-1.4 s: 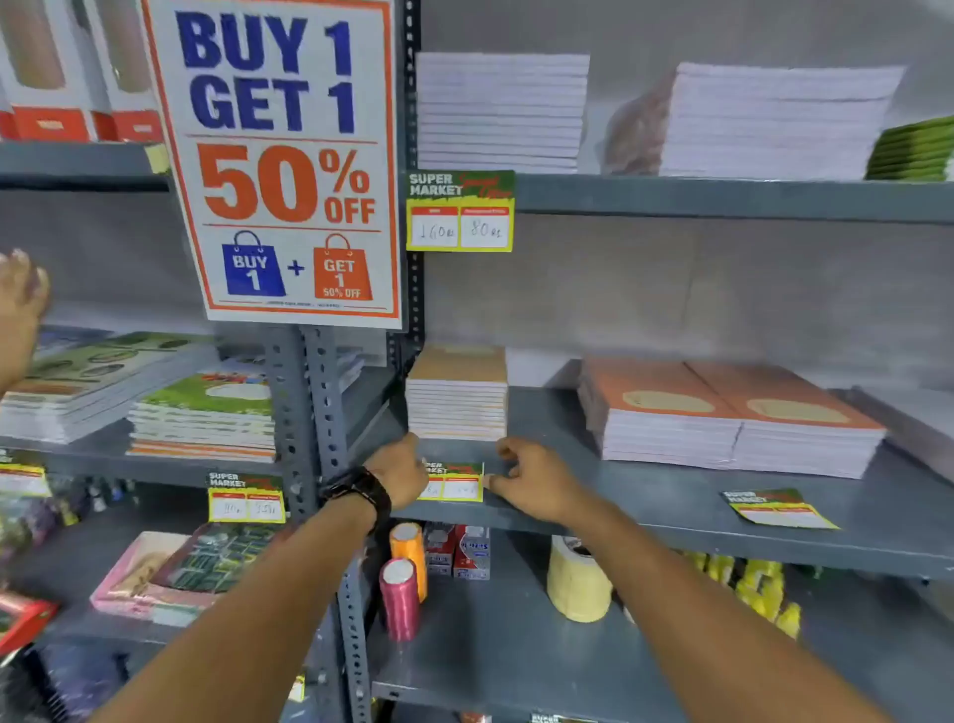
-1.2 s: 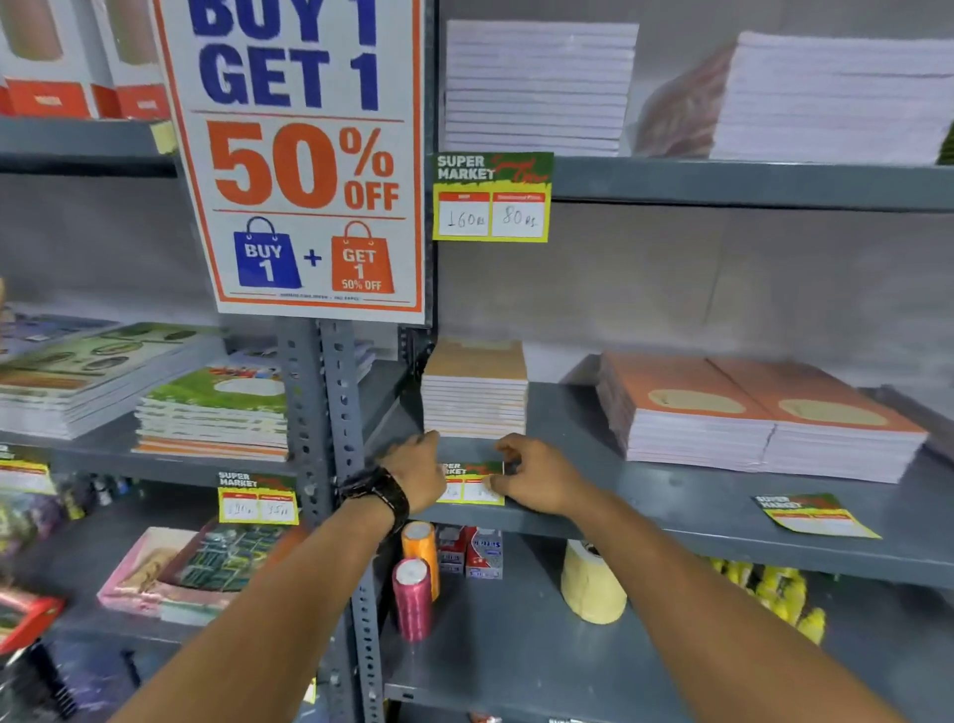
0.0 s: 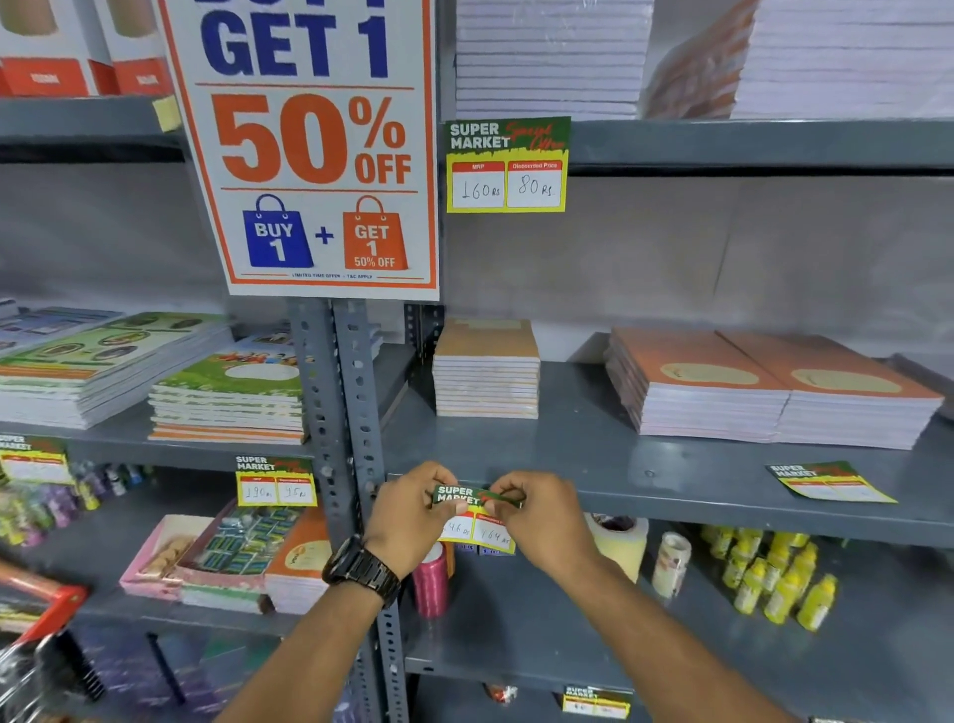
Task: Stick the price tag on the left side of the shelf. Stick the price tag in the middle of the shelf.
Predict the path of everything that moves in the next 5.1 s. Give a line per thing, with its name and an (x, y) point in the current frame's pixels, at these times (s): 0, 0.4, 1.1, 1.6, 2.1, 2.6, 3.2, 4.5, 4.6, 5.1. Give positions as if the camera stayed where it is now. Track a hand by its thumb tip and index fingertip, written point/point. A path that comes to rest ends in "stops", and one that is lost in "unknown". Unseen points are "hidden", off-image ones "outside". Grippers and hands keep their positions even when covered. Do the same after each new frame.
green and yellow price tag: (474, 519) (473, 511) (468, 505) (463, 502) (471, 504) (479, 507) stops
green and yellow price tag: (830, 482) (830, 482) (830, 482) (830, 482) (830, 482) (830, 482) (850, 477) (848, 536) (847, 535) (839, 539)
left hand: (464, 506)/(456, 491) (460, 502)/(449, 490) (462, 490)/(437, 480) (450, 481)/(449, 472) (521, 494)/(523, 465) (747, 468)/(742, 441) (825, 483)/(796, 450) (834, 528)/(813, 517) (831, 528)/(811, 516) (820, 520)/(804, 503)
right hand: (492, 503)/(488, 500) (492, 499)/(489, 494) (491, 485)/(496, 481) (477, 484)/(499, 474) (570, 516)/(571, 507) (828, 457)/(817, 441) (863, 490)/(847, 449) (863, 529)/(872, 528) (867, 529)/(873, 526) (864, 532)/(876, 510)

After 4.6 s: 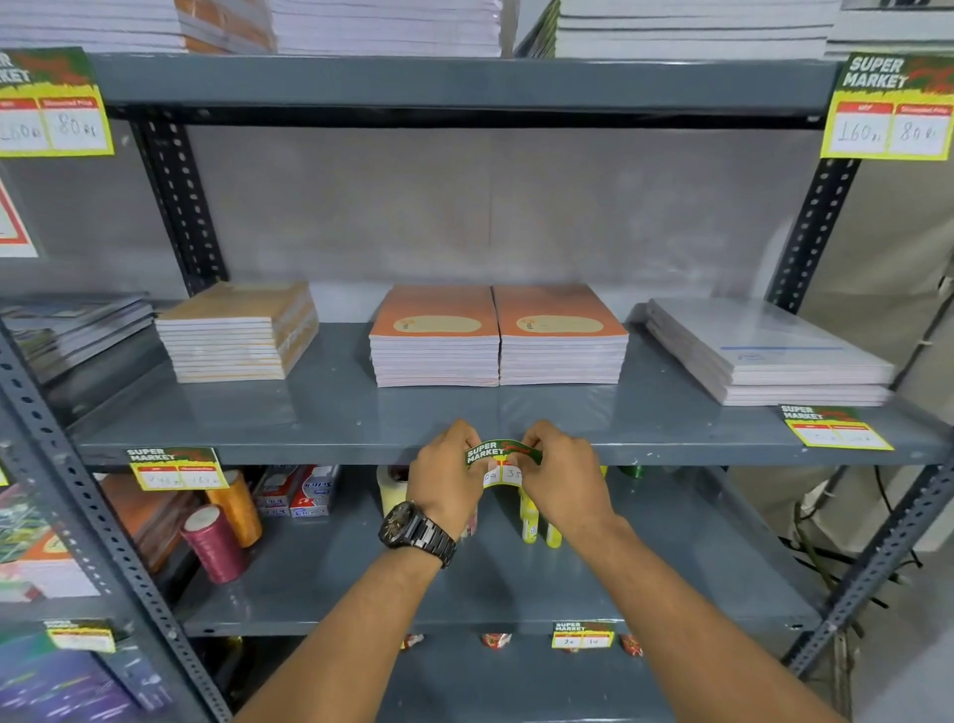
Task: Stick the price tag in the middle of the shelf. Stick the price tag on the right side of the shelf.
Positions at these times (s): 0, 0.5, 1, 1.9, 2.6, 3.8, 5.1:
green and yellow price tag: (835, 428) (835, 428) (835, 428) (835, 428) (838, 429) (844, 471) (840, 474)
left hand: (491, 457)/(473, 448) (481, 451)/(467, 436) (447, 461)/(457, 431) (801, 424)/(801, 410) (803, 416)/(798, 397) (827, 450)/(810, 449) (801, 444)/(800, 447)
right hand: (523, 455)/(527, 451) (520, 458)/(532, 438) (498, 456)/(528, 444) (891, 424)/(891, 403) (845, 417)/(850, 402) (862, 457)/(859, 458) (848, 454)/(862, 449)

